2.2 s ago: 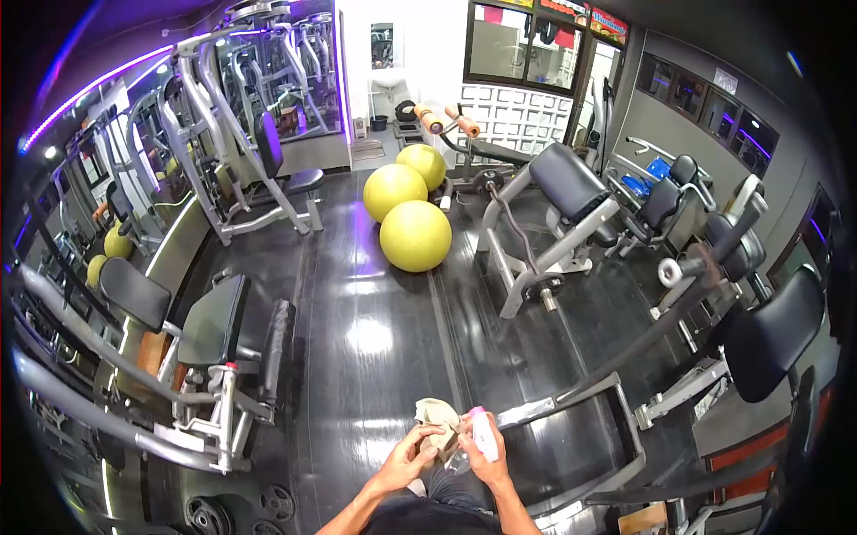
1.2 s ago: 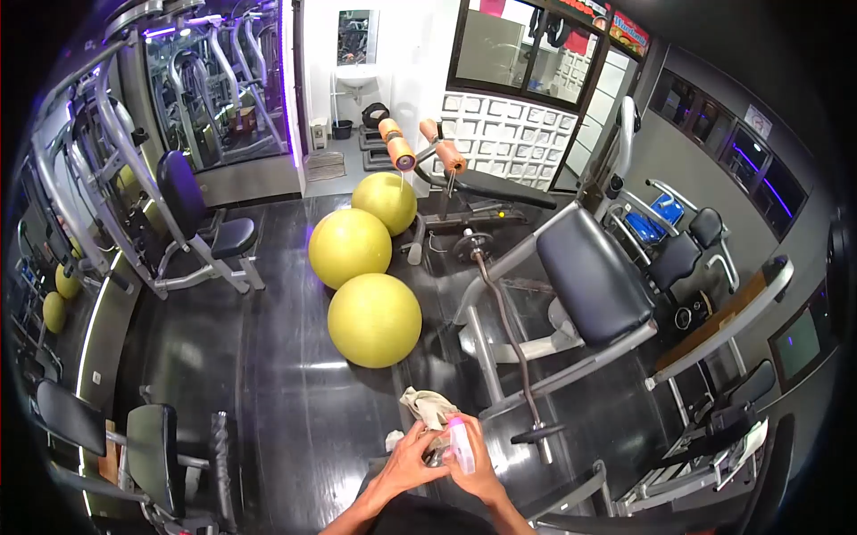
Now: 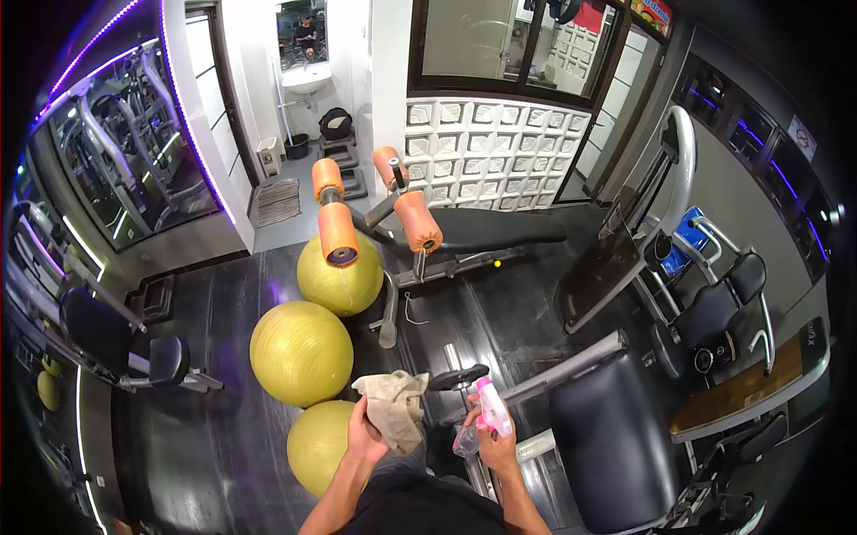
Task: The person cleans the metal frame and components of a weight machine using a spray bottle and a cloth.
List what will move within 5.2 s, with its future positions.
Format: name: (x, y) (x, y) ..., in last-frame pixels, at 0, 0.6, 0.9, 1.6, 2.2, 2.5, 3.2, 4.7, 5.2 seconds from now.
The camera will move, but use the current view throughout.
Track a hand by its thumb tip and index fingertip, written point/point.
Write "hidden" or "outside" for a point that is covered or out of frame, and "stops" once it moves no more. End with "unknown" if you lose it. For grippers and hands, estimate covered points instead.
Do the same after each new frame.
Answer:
clear spray bottle with pink nozzle: (482, 417) (478, 240) (484, 220) (555, 195) (597, 185) (599, 173) (612, 154) (640, 152) (649, 174)
beige cleaning cloth: (394, 407) (418, 243) (430, 219) (522, 182) (561, 190) (581, 176) (608, 147) (634, 155) (645, 168)
left hand: (362, 395)/(388, 384) (398, 233)/(423, 233) (407, 206)/(434, 201) (515, 188)/(517, 183) (555, 179)/(559, 183) (574, 172)/(579, 174) (603, 146)/(606, 147) (632, 152)/(635, 157) (646, 165)/(648, 172)
right hand: (478, 425)/(477, 397) (475, 233)/(480, 230) (479, 215)/(489, 212) (554, 190)/(557, 193) (594, 179)/(595, 185) (592, 170)/(595, 169) (606, 150)/(606, 151) (638, 150)/(642, 153) (650, 174)/(652, 177)

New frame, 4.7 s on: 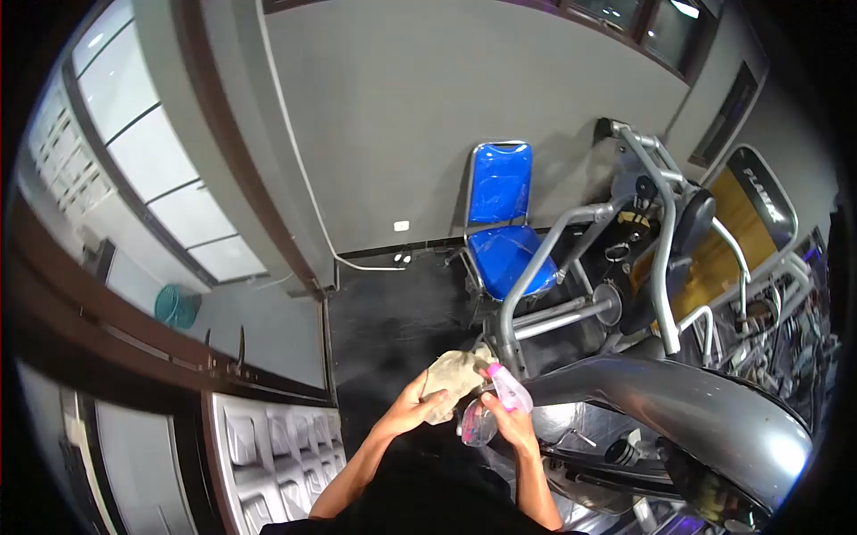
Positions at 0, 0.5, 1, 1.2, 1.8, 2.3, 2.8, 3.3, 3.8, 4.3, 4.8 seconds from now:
clear spray bottle with pink nozzle: (497, 400) (516, 350) (528, 294) (525, 302) (481, 364) (490, 362) (480, 371) (463, 375) (479, 358) (484, 332) (489, 325)
beige cleaning cloth: (453, 380) (452, 306) (501, 259) (510, 272) (484, 322) (505, 332) (513, 340) (513, 344) (502, 342) (497, 332) (494, 348)
left hand: (447, 392)/(448, 366) (444, 299)/(456, 294) (501, 256)/(502, 262) (502, 270)/(504, 275) (496, 320)/(492, 320) (507, 330)/(509, 329) (511, 360)/(522, 358) (505, 356)/(516, 355) (502, 343)/(507, 336) (470, 339)/(499, 337) (478, 331)/(503, 335)
right hand: (481, 396)/(482, 370) (508, 337)/(514, 332) (519, 287)/(528, 285) (520, 294)/(526, 294) (491, 358)/(490, 363) (500, 358)/(500, 364) (491, 365)/(492, 372) (473, 371)/(471, 374) (485, 347)/(487, 356) (485, 321)/(498, 340) (493, 338)/(503, 348)

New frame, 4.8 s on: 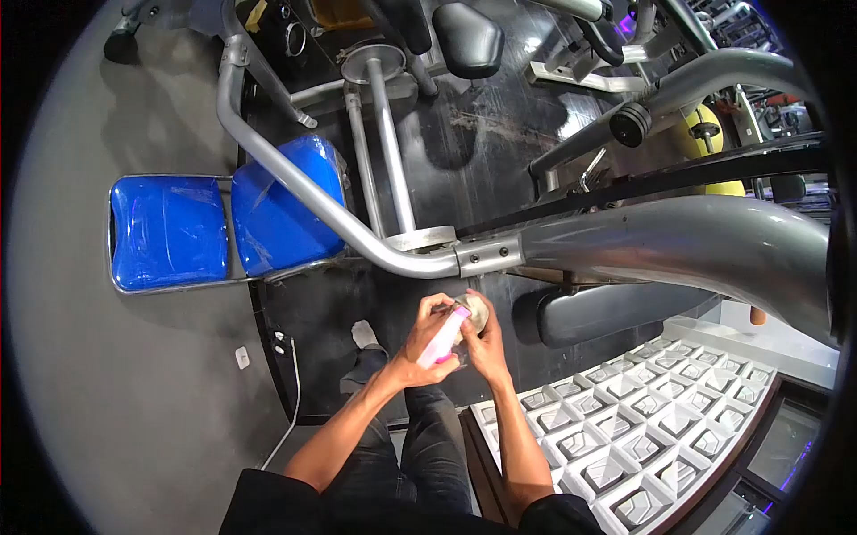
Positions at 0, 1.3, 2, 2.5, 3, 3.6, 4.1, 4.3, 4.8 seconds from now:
clear spray bottle with pink nozzle: (443, 337) (387, 333) (388, 339) (391, 336) (380, 341) (368, 347) (348, 345) (346, 343) (346, 337)
beige cleaning cloth: (473, 314) (495, 261) (510, 226) (506, 285) (511, 267) (424, 282) (448, 246) (418, 258) (460, 258)
left hand: (454, 358)/(467, 314) (405, 344)/(410, 318) (405, 351)/(409, 323) (405, 347)/(411, 321) (394, 356)/(399, 318) (383, 354)/(386, 319) (365, 353)/(364, 320) (362, 351)/(363, 319) (363, 346)/(358, 311)
right hand: (459, 320)/(467, 292) (499, 243)/(494, 222) (504, 234)/(509, 228) (497, 298)/(502, 270) (502, 280)/(516, 266) (437, 299)/(431, 283) (445, 265)/(445, 246) (427, 282)/(414, 266) (453, 279)/(450, 259)

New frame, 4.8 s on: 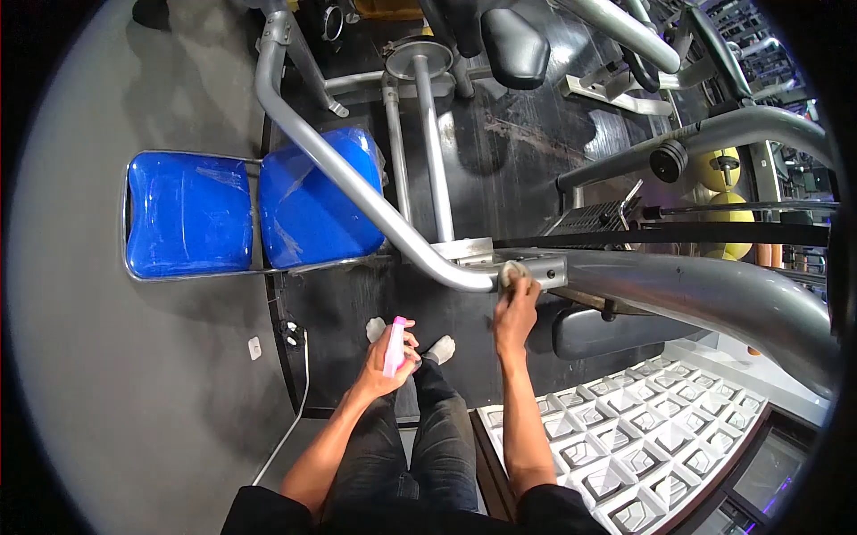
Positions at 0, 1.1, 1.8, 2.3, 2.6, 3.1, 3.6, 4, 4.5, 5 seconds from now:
clear spray bottle with pink nozzle: (396, 348) (403, 335) (408, 324) (423, 310) (419, 307) (417, 305) (433, 307) (424, 307) (412, 310) (397, 316)
beige cleaning cloth: (512, 277) (506, 271) (498, 259) (478, 292) (447, 275) (478, 282) (507, 266) (537, 288) (470, 293) (481, 291)
left hand: (412, 357)/(412, 323) (419, 346)/(422, 315) (418, 336)/(429, 306) (435, 321)/(444, 290) (432, 320)/(440, 287) (427, 317)/(436, 289) (441, 317)/(451, 286) (435, 318)/(442, 288) (424, 320)/(432, 289) (413, 327)/(415, 293)
right hand: (502, 296)/(503, 277) (504, 290)/(507, 264) (497, 268)/(494, 257) (471, 260)/(470, 259) (434, 243)/(426, 237) (461, 262)/(456, 254) (502, 259)/(494, 248) (523, 252)/(521, 250) (456, 266)/(453, 263) (458, 261)/(458, 257)

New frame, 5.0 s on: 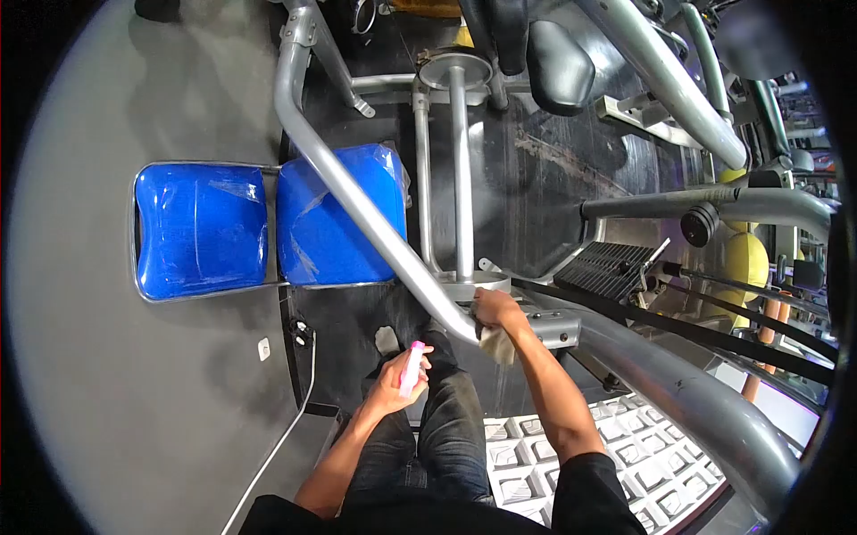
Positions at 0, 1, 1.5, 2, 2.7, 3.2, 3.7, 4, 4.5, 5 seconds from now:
clear spray bottle with pink nozzle: (412, 369) (375, 391) (375, 399) (395, 402) (400, 414) (439, 418) (434, 414) (423, 408) (412, 410) (415, 412)
beige cleaning cloth: (494, 337) (406, 269) (475, 317) (493, 327) (458, 314) (523, 322) (513, 314) (475, 308) (523, 323) (447, 274)
left hand: (426, 380)/(431, 351) (387, 398)/(388, 375) (388, 408)/(387, 394) (407, 409)/(408, 398) (413, 418)/(409, 400) (442, 432)/(435, 403) (437, 427)/(427, 400) (430, 420)/(413, 402) (421, 423)/(404, 405) (424, 425)/(411, 402)
right hand: (476, 306)/(475, 298) (419, 293)/(396, 278) (453, 308)/(439, 284) (483, 350)/(479, 323) (478, 331)/(448, 322) (514, 361)/(511, 353) (490, 345)/(484, 334) (449, 321)/(431, 310) (518, 347)/(515, 339) (426, 307)/(421, 288)

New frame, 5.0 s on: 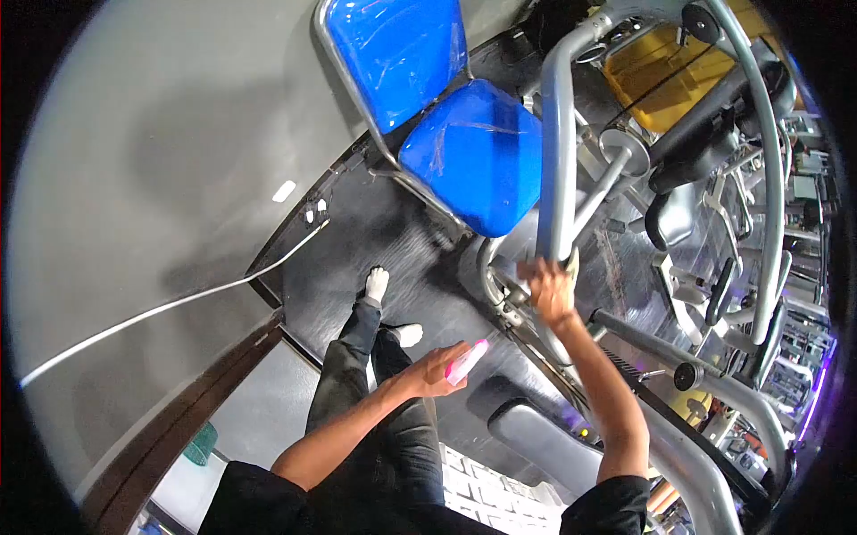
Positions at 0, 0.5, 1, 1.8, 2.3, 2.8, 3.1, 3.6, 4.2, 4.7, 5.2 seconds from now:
clear spray bottle with pink nozzle: (466, 362) (464, 348) (477, 343) (506, 285) (507, 226) (505, 211) (509, 198) (531, 233) (535, 237) (536, 245) (532, 244)
beige cleaning cloth: (566, 272) (565, 302) (565, 314) (573, 202) (570, 185) (566, 206) (572, 141) (556, 293) (536, 285) (560, 196) (557, 240)
left hand: (465, 381)/(472, 351) (465, 364)/(480, 340) (480, 359)/(501, 329) (513, 305)/(529, 283) (512, 246)/(530, 222) (507, 232)/(528, 210) (513, 219)/(534, 196) (532, 255)/(552, 235) (539, 259)/(552, 241) (540, 268)/(553, 250) (536, 266)/(550, 245)
right hand: (529, 281)/(531, 264) (533, 277)/(527, 263) (560, 327)/(582, 307) (571, 210)/(594, 193) (566, 191)/(586, 170) (560, 226)/(576, 195) (573, 150)/(586, 140) (561, 290)/(552, 300) (535, 282)/(528, 284) (563, 204)/(558, 195) (556, 242)/(553, 237)

